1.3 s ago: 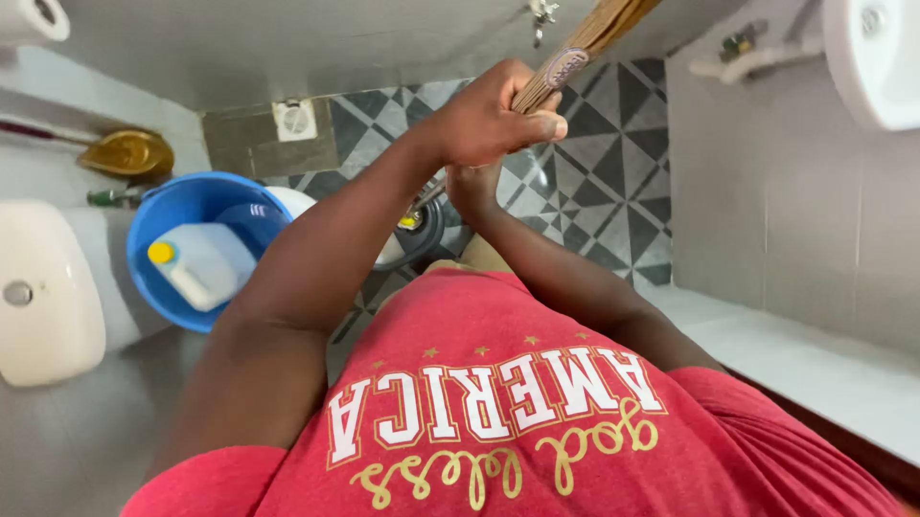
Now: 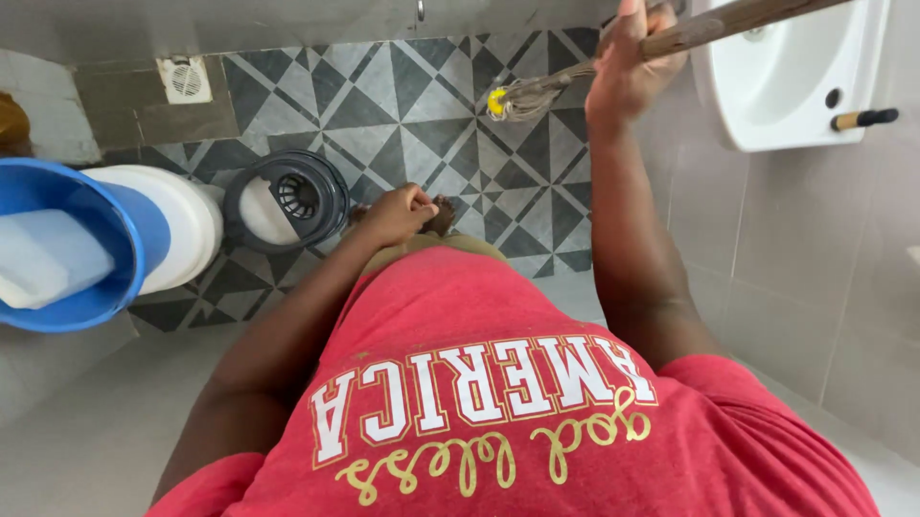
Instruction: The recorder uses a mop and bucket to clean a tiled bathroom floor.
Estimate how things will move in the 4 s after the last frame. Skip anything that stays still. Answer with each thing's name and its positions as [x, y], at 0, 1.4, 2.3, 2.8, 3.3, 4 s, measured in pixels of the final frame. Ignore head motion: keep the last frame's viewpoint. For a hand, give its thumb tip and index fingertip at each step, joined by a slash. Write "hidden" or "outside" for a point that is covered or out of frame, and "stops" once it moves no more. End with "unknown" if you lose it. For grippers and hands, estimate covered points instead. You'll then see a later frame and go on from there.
string mop with wooden handle: [586, 69] [551, 78] [464, 109] [584, 105] [381, 87] [396, 78]
left hand: [435, 209]/[426, 204] [614, 171]/[604, 155] [472, 155]/[471, 156] [609, 142]/[606, 145] [428, 130]/[427, 128] [475, 107]/[476, 109]
right hand: [627, 11]/[623, 45] [773, 168]/[732, 182] [567, 172]/[562, 175] [743, 142]/[733, 151] [495, 109]/[494, 112] [515, 46]/[517, 60]

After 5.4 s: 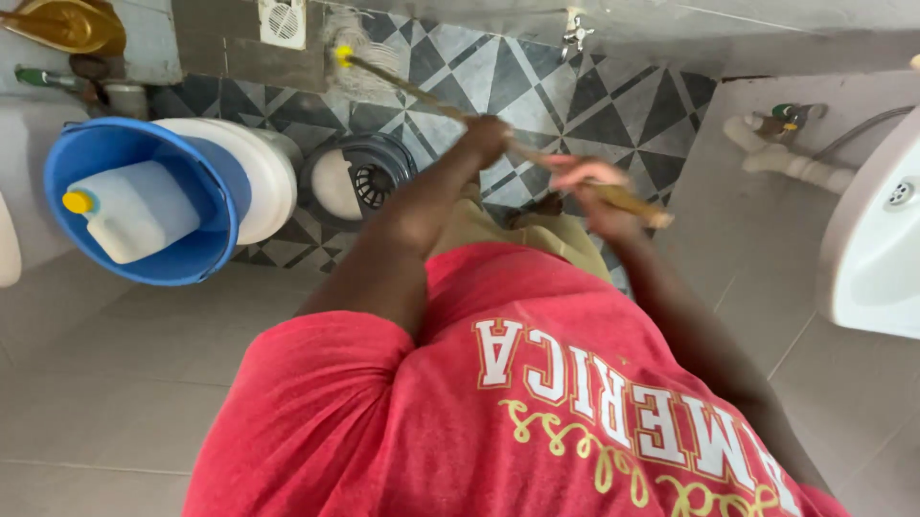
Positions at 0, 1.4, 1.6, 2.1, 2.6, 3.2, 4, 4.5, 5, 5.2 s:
string mop with wooden handle: [457, 115] [503, 101] [444, 100] [561, 173] [707, 217] [676, 167] [759, 241] [681, 231] [661, 228] [682, 284]
left hand: [499, 148]/[500, 148] [550, 145]/[552, 146] [482, 136]/[482, 137] [586, 215]/[588, 208] [680, 270]/[688, 266] [646, 188]/[641, 188] [690, 274]/[688, 264] [607, 266]/[608, 268] [613, 254]/[602, 248] [632, 309]/[623, 301]
right hand: [569, 183]/[564, 186] [642, 206]/[624, 201] [551, 201]/[538, 196] [690, 273]/[683, 270] [784, 359]/[778, 364] [765, 278]/[767, 280] [760, 349]/[757, 342] [699, 374]/[687, 367] [676, 357]/[671, 360] [697, 419]/[701, 424]

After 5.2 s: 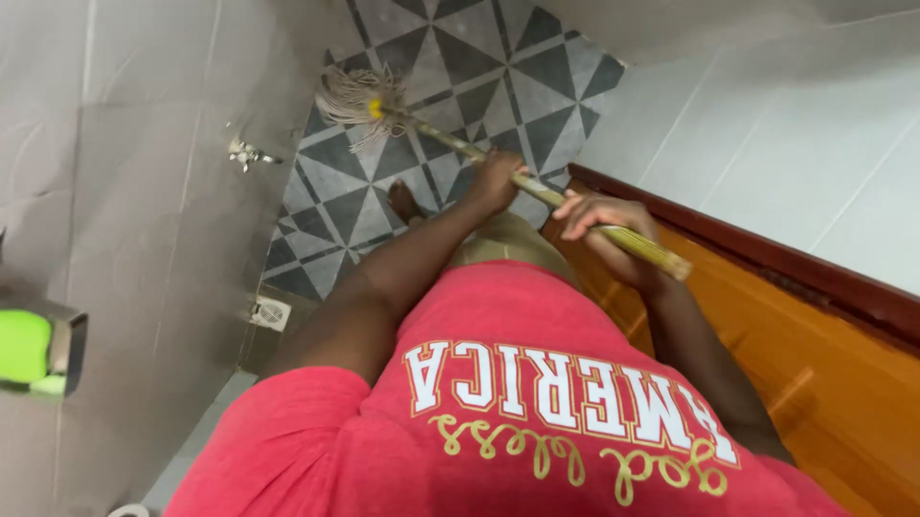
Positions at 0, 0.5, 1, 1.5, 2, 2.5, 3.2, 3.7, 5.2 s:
string mop with wooden handle: [471, 151] [614, 99] [532, 65] [550, 69] [582, 117] [494, 79] [658, 179] [596, 220] [581, 303]
left hand: [527, 168]/[515, 175] [639, 141]/[638, 136] [546, 115]/[540, 112] [549, 130]/[547, 128] [569, 204]/[557, 183] [473, 118]/[475, 113] [632, 219]/[624, 207] [558, 265]/[561, 257] [546, 328]/[552, 325]
right hand: [576, 240]/[574, 247] [732, 181]/[743, 190] [619, 175]/[606, 179] [604, 178]/[599, 176] [594, 248]/[592, 245] [543, 183]/[544, 184] [676, 305]/[676, 307] [593, 358]/[594, 359] [567, 445]/[567, 439]

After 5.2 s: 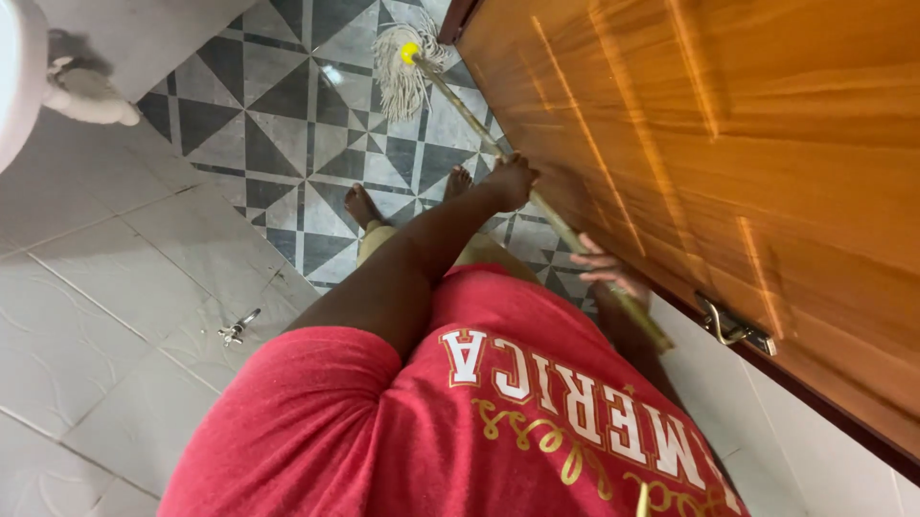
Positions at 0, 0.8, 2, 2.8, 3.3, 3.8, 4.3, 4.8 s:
string mop with wooden handle: [497, 151] [468, 153] [480, 177] [399, 39] outside outside [362, 38] [387, 84]
left hand: [527, 191]/[532, 182] [493, 204]/[490, 184] [498, 244]/[500, 229] [421, 50]/[432, 62] [388, 5]/[423, 32] [378, 2]/[378, 12] [415, 106]/[414, 111] [415, 132]/[416, 137]
right hand: [590, 278]/[588, 273] [502, 300]/[498, 294] [525, 315]/[518, 299] [430, 165]/[425, 164] [377, 247]/[361, 225] [304, 147]/[275, 150] [443, 212]/[420, 205] [402, 297]/[418, 268]

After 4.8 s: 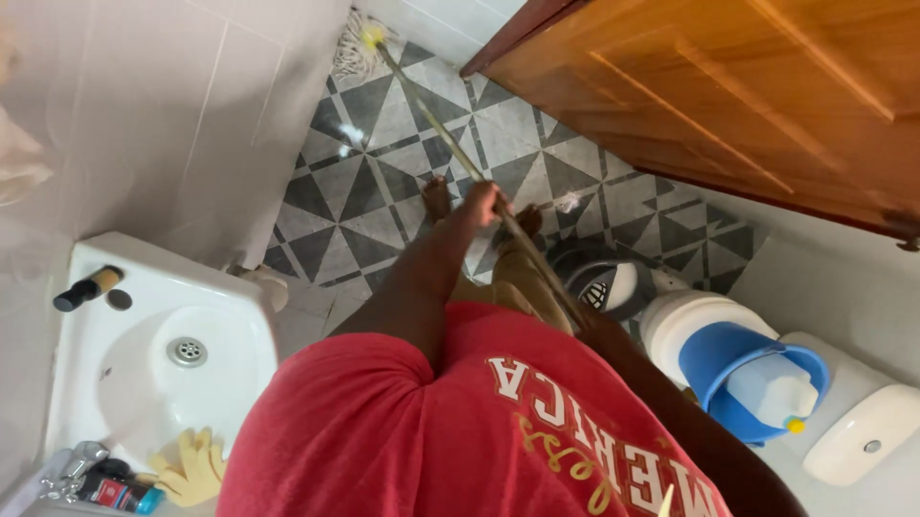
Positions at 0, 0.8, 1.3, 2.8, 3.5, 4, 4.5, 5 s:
string mop with wooden handle: [469, 167] [492, 209] [505, 211] [499, 198] [538, 235] [531, 238] [495, 217] [598, 304]
left hand: [499, 183]/[500, 185] [542, 244]/[540, 258] [528, 215]/[530, 231] [519, 228]/[517, 232] [537, 264]/[537, 270] [542, 258]/[540, 263] [502, 223]/[498, 228] [589, 340]/[583, 346]
right hand: [589, 349]/[585, 315] [625, 369]/[625, 345] [620, 359]/[622, 339] [582, 374]/[580, 337] [608, 405]/[602, 374] [631, 412]/[623, 376] [590, 375]/[580, 328] [642, 510]/[643, 477]

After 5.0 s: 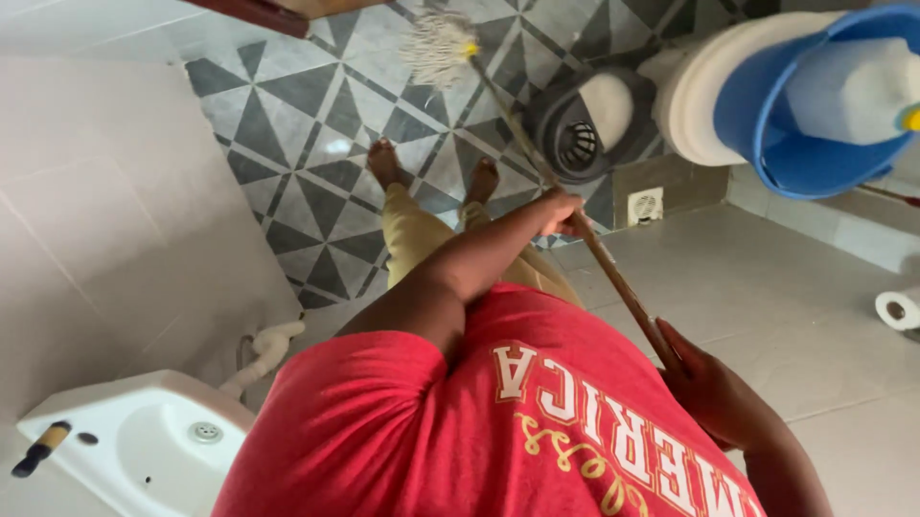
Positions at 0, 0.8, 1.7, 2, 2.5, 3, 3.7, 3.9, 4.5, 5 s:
string mop with wooden handle: [539, 161] [489, 146] [561, 154] [500, 191] [607, 153] [576, 163] [642, 83] [711, 50] [659, 86] [676, 74]
left hand: [585, 197]/[585, 207] [499, 168]/[499, 174] [545, 211]/[542, 213] [504, 247]/[501, 253] [584, 202]/[562, 202] [545, 219]/[534, 218] [579, 162]/[566, 157] [660, 99]/[676, 60] [579, 172]/[574, 153] [602, 101]/[618, 102]
right hand: [666, 367]/[665, 325] [641, 302]/[626, 258] [576, 362]/[587, 325] [542, 412]/[545, 375] [567, 305]/[584, 279] [555, 324]/[569, 290] [590, 221]/[599, 208] [667, 119]/[680, 117] [575, 188]/[578, 187] [605, 142]/[604, 141]

